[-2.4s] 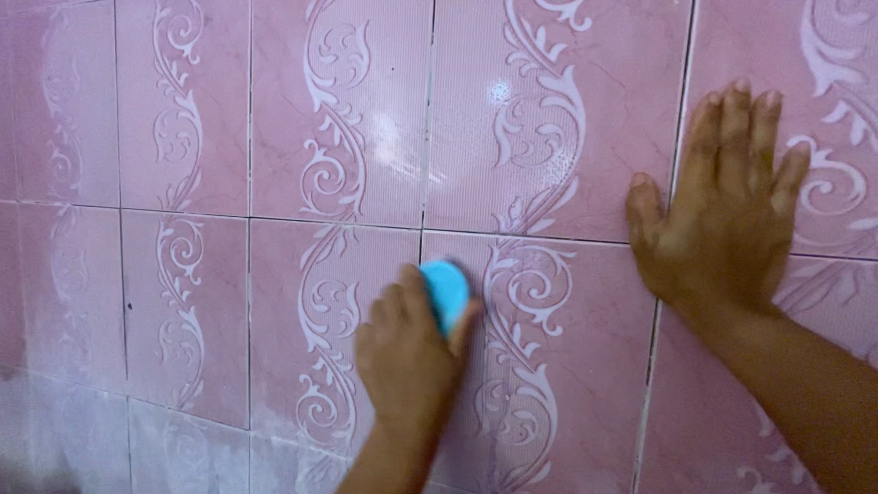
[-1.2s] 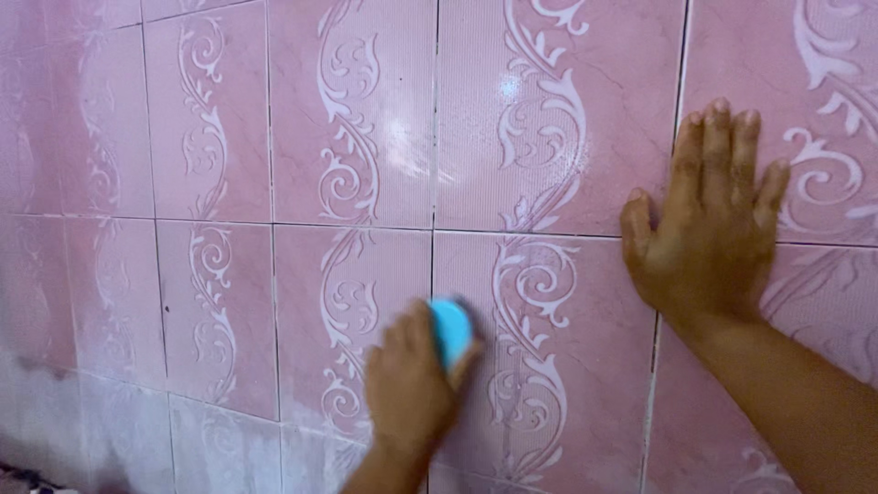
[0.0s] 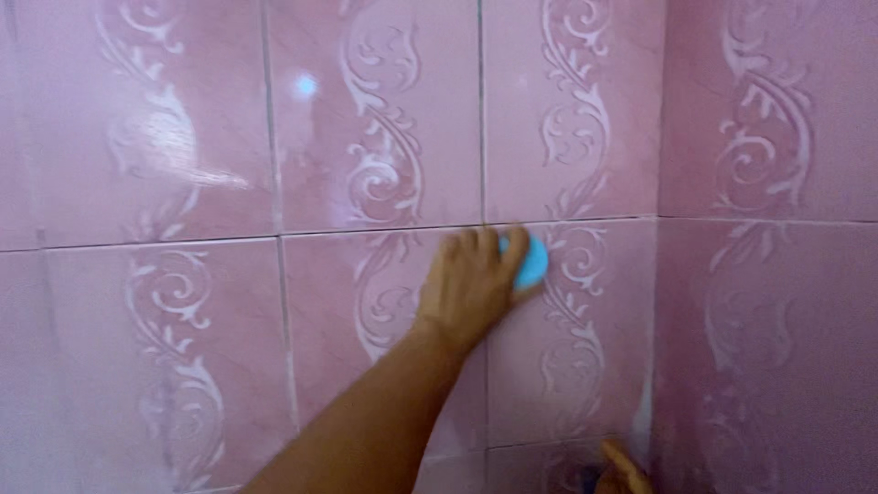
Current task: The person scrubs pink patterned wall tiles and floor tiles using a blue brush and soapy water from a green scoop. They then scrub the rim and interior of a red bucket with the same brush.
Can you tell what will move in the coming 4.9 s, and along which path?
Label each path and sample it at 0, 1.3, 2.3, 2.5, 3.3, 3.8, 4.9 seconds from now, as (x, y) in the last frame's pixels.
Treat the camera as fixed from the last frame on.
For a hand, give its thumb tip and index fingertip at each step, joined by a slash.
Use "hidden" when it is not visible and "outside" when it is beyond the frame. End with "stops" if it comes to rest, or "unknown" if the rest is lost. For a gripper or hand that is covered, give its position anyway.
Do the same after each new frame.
blue scrub brush with white bristles: (527, 261) (564, 460) (550, 358) (531, 482) (600, 475) outside outside
left hand: (535, 282)/(512, 228) (538, 441)/(527, 428) outside outside outside outside outside
right hand: (602, 423)/(605, 393) (550, 484)/(577, 473) (531, 405)/(577, 366) outside/(527, 457) (598, 491)/(598, 453) outside/(601, 451) outside

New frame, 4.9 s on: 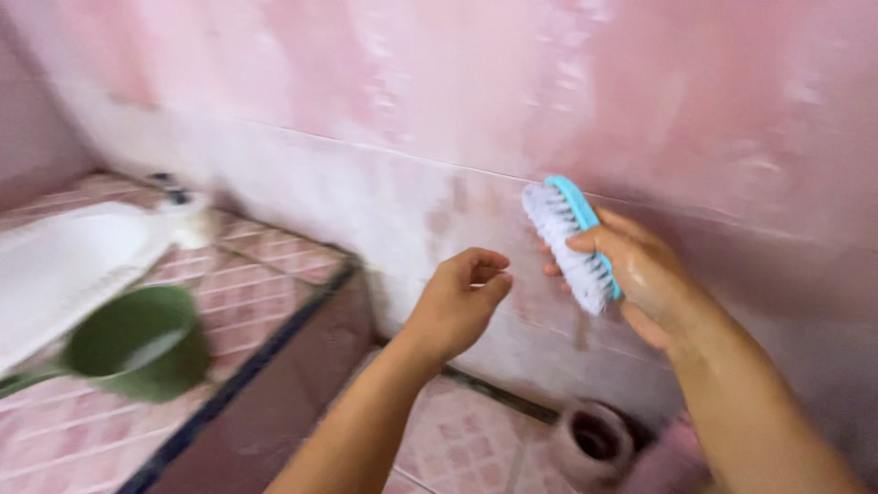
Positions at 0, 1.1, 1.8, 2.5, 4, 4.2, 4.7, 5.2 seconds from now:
blue scrub brush with white bristles: (572, 243) hidden (275, 300) (559, 241) (513, 99) (428, 234) (425, 210) (407, 178)
green plastic water scoop: (134, 343) (117, 348) (125, 337) stops
left hand: (510, 278)/(509, 265) (49, 344)/(51, 340) (185, 284)/(177, 273) (469, 282)/(464, 269) (383, 246)/(387, 240) (376, 250)/(380, 243) (367, 240)/(371, 232) (351, 242)/(357, 234)
right hand: (574, 238)/(547, 216) (146, 360)/(166, 350) (282, 283)/(259, 294) (546, 262)/(576, 251) (484, 140)/(501, 133) (435, 246)/(408, 236) (432, 230)/(417, 215) (421, 209)/(390, 198)

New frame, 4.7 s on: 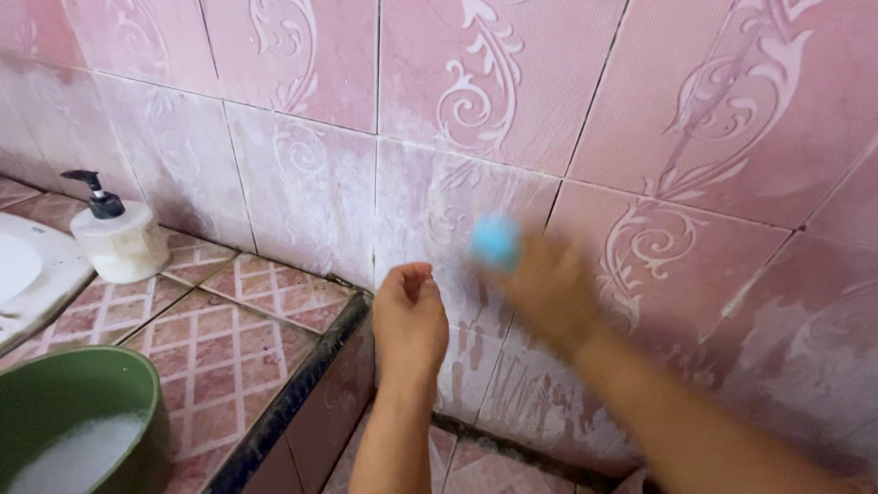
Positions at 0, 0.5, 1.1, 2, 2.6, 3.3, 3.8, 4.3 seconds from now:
blue scrub brush with white bristles: (495, 243) (479, 203) (428, 278) (439, 138) (414, 144) (453, 161) (519, 134) (501, 256)
left hand: (430, 284)/(431, 272) (407, 286)/(412, 274) (398, 278)/(402, 264) (379, 267)/(383, 253) (379, 270)/(384, 254) (408, 278)/(412, 264) (407, 261)/(406, 248) (439, 267)/(431, 255)
right hand: (504, 269)/(484, 249) (495, 243)/(455, 228) (441, 298)/(425, 289) (457, 162)/(417, 149) (437, 169)/(395, 158) (445, 207)/(422, 187) (495, 179)/(480, 155) (485, 280)/(497, 271)

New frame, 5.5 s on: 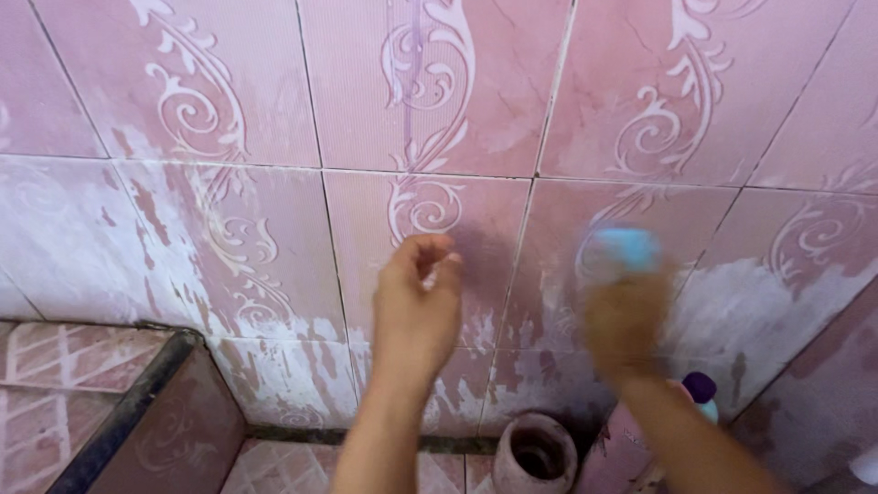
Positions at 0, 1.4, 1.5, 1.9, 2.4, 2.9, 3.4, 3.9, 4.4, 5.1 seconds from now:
blue scrub brush with white bristles: (621, 254) (648, 283) (530, 283) (796, 283) (859, 273) (769, 279) (731, 285) (814, 310) (860, 309) (836, 233)
left hand: (451, 258)/(446, 248) (539, 279)/(535, 264) (573, 273)/(566, 256) (603, 269)/(596, 254) (655, 267)/(647, 252) (728, 264)/(718, 241) (802, 264)/(792, 240) outside outside (836, 237)/(829, 213)
right hand: (594, 266)/(614, 252) (608, 294)/(625, 292) (525, 306)/(536, 295) (748, 265)/(819, 265) (815, 259)/(876, 277) (739, 272)/(794, 282) (761, 269)/(809, 274) (819, 287)/(838, 312) outside (816, 235)/(862, 241)

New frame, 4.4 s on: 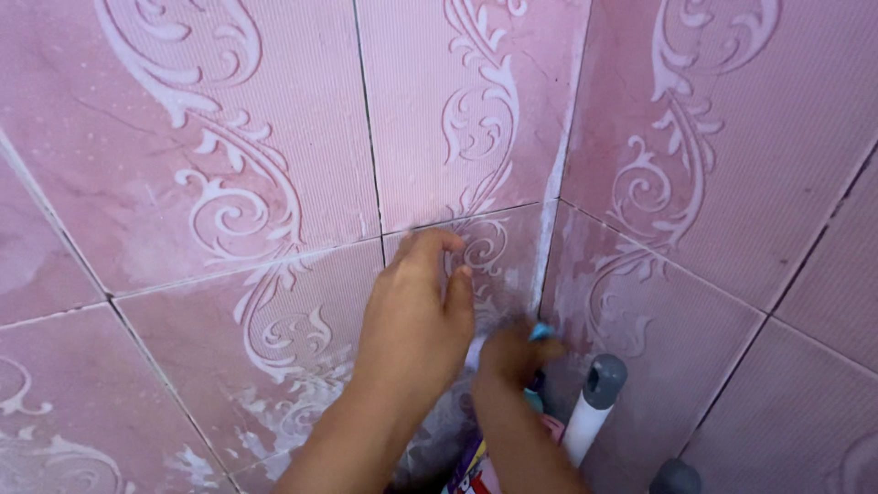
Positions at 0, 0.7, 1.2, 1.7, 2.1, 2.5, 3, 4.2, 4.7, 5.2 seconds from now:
blue scrub brush with white bristles: (535, 335) (493, 275) (495, 316) (486, 362) (502, 354) (513, 340) (493, 344) (448, 365) (495, 297) (443, 202)
left hand: (459, 268)/(452, 244) (417, 304)/(413, 281) (402, 318)/(396, 290) (400, 333)/(394, 303) (356, 363)/(353, 331) (345, 380)/(343, 345) (345, 388)/(343, 354) (365, 387)/(357, 352) (283, 403)/(277, 370) (290, 384)/(284, 354)
right hand: (531, 270)/(556, 281) (478, 280)/(513, 277) (466, 296)/(495, 300) (471, 338)/(504, 347) (526, 338)/(542, 350) (499, 319)/(528, 328) (485, 326)/(506, 321) (436, 340)/(471, 342) (462, 301)/(495, 311) (409, 227)/(460, 204)

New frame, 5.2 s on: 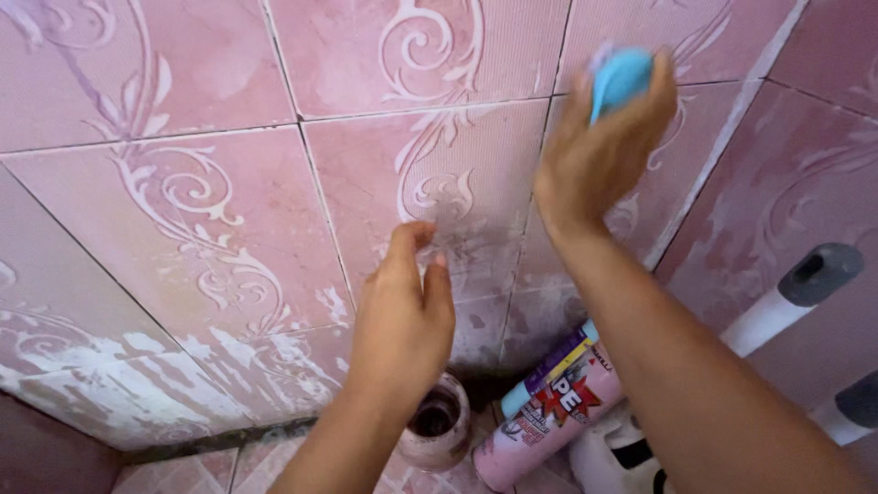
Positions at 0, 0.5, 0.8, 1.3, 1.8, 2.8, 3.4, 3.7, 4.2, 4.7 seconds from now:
blue scrub brush with white bristles: (619, 82) (525, 168) (484, 250) (432, 283) (418, 254) (429, 186) (396, 218) (346, 329) (117, 427) outside
left hand: (439, 261)/(428, 230) (425, 259)/(415, 234) (394, 268)/(386, 243) (375, 264)/(369, 240) (371, 251)/(362, 228) (308, 271)/(306, 251) (286, 278)/(281, 259) (247, 317)/(247, 298) outside unknown
right hand: (566, 111)/(640, 88) (490, 194)/(525, 171) (459, 256)/(465, 242) (417, 302)/(401, 289) (411, 273)/(384, 261) (401, 215)/(414, 180) (385, 244)/(365, 218) (335, 350)/(338, 301) (103, 353)/(54, 396) outside

